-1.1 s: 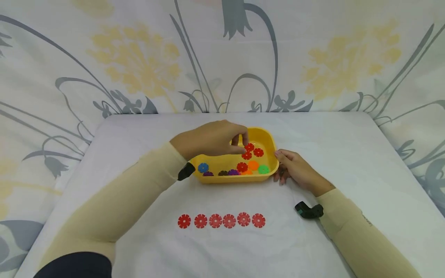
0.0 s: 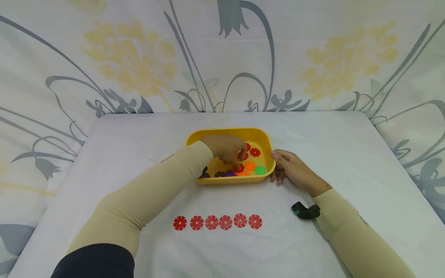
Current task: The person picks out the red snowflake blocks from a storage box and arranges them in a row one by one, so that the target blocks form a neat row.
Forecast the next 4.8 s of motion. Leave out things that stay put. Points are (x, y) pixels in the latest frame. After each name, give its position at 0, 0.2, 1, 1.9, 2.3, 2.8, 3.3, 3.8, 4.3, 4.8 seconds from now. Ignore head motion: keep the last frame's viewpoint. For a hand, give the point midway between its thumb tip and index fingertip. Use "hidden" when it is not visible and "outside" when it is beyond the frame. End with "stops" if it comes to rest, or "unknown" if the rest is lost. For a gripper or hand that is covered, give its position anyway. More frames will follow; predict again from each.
red snowflake block: (239, 168) (239, 167) (239, 160) (188, 171) (167, 212) (165, 222) stops
left hand: (243, 166) (241, 167) (241, 158) (190, 173) (171, 208) (168, 218) (179, 201) (238, 144) (252, 155) (246, 156)

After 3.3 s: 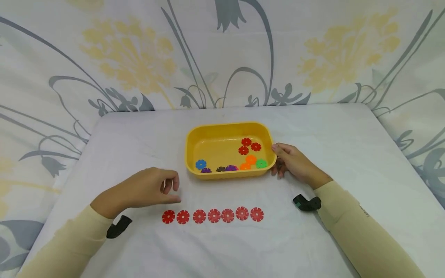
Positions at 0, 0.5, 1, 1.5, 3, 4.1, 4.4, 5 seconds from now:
red snowflake block: (243, 151) (243, 151) (243, 151) (244, 149) (178, 177) (157, 214) stops
left hand: (181, 196) (238, 139) (252, 150) (247, 151) (185, 180) (164, 212) (163, 211) (228, 145)

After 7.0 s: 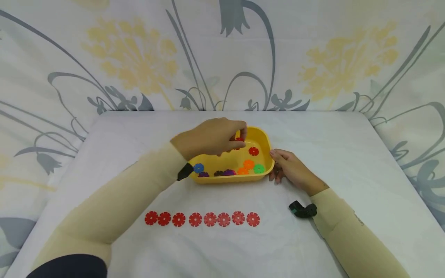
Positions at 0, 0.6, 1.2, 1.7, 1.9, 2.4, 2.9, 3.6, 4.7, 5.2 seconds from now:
red snowflake block: (240, 141) (153, 189) (137, 209) (138, 212) stops
red snowflake block: (254, 151) (254, 151) (254, 151) (254, 151) (254, 151) (254, 151) (254, 151) (255, 150) (220, 148) (126, 186)
left hand: (243, 147) (158, 190) (144, 207) (146, 205) (154, 181) (232, 133) (256, 152) (256, 152) (224, 151) (133, 189)

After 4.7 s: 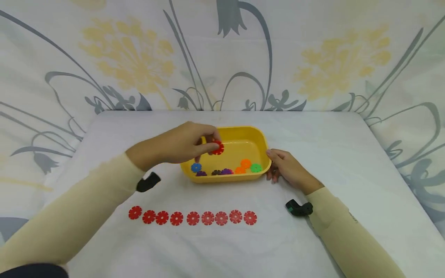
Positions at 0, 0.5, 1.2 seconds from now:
red snowflake block: (217, 148) (124, 185) (123, 206)
left hand: (221, 150) (131, 188) (129, 203)

